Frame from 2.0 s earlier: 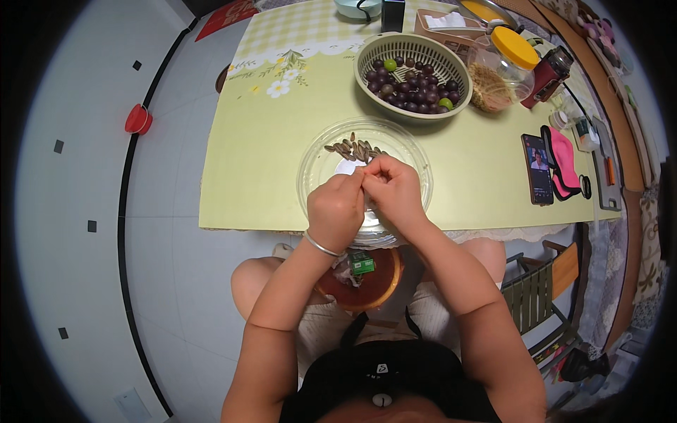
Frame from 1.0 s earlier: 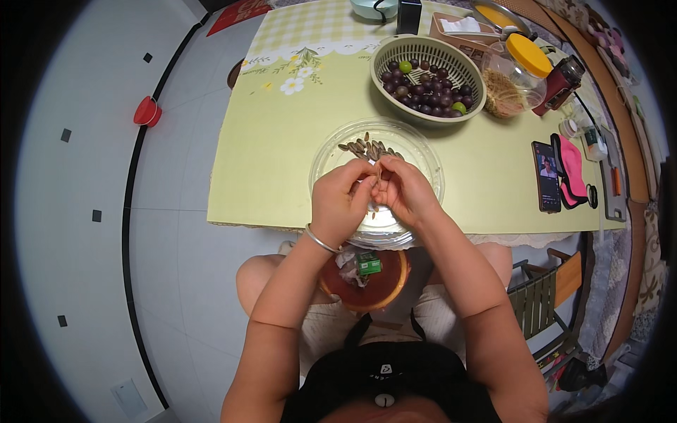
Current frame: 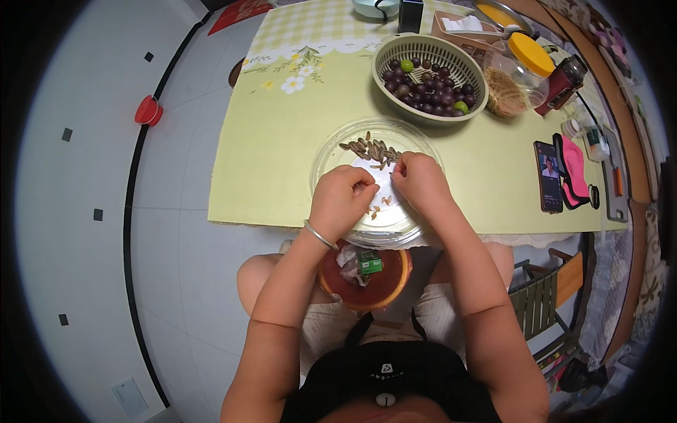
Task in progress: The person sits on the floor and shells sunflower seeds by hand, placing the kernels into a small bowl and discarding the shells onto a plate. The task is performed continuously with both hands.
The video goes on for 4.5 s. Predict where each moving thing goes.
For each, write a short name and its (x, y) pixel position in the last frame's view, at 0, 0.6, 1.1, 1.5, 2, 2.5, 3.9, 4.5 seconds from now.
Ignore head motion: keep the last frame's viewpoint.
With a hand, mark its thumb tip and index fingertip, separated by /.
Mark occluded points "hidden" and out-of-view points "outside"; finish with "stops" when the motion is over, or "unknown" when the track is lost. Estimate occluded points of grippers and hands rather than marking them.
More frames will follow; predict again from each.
striped sunflower seed: (394, 174) (371, 173) (372, 176) (376, 177) (372, 175) (374, 181) hidden hidden
left hand: (372, 189)/(369, 181) (367, 179)/(370, 169) (369, 184)/(369, 175) (370, 181)/(371, 169) (366, 178)/(365, 163) (370, 185)/(371, 174) (366, 195)/(368, 192) (326, 155)/(332, 160)
right hand: (395, 174)/(400, 174) (372, 174)/(372, 175) (371, 178)/(375, 181) (378, 173)/(381, 174) (381, 172)/(376, 170) (378, 179)/(379, 180) (397, 160)/(392, 159) (351, 279)/(353, 280)

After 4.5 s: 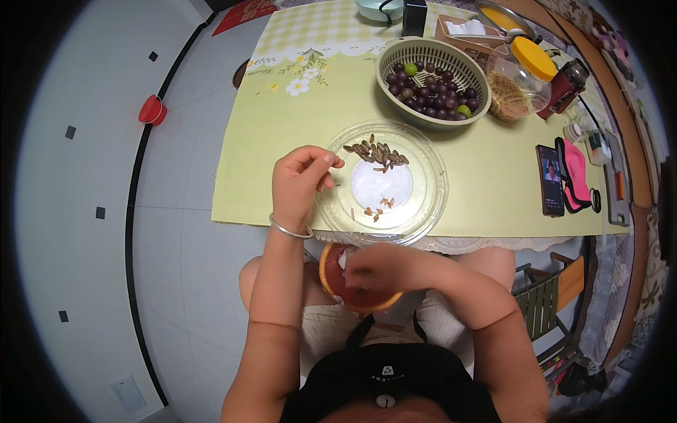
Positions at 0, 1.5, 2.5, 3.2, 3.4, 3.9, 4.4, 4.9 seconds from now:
striped sunflower seed: hidden (382, 167) (383, 177) (383, 184) (387, 195) hidden hidden hidden
left hand: (331, 157)/(337, 161) (364, 194)/(364, 185) (377, 192)/(382, 174) (375, 185)/(375, 176) (368, 191)/(372, 184) (373, 192)/(374, 185) (358, 176)/(356, 173) (374, 185)/(371, 179)
right hand: (354, 280)/(356, 281) (389, 166)/(390, 168) (380, 184)/(384, 186) (388, 182)/(390, 182) (392, 190)/(393, 190) (390, 185)/(377, 191) (364, 261)/(363, 266) (392, 167)/(392, 164)

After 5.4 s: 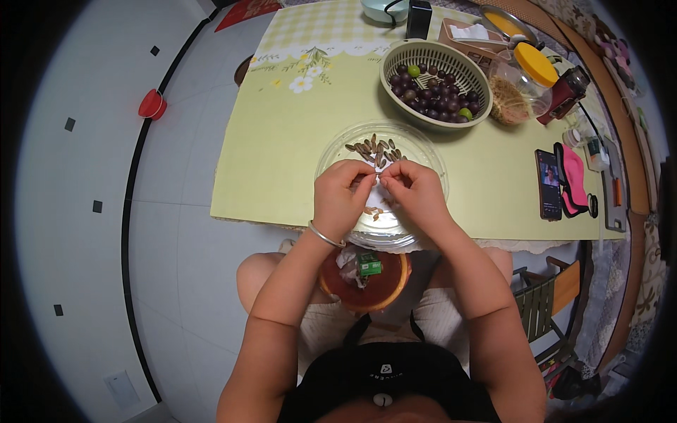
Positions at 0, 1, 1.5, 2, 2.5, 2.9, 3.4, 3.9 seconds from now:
left hand: (371, 178)/(372, 172) (379, 185)/(382, 176) (375, 181)/(378, 173) (374, 186)/(373, 184) (375, 188)/(375, 185) (369, 205)/(370, 200) (370, 219)/(374, 202) (379, 213)/(381, 209)
right hand: (385, 180)/(386, 177) (389, 181)/(392, 182) (397, 180)/(390, 176) (398, 167)/(386, 176) (392, 179)/(388, 183) (391, 213)/(397, 210) (384, 266)/(385, 263) (387, 275)/(391, 270)

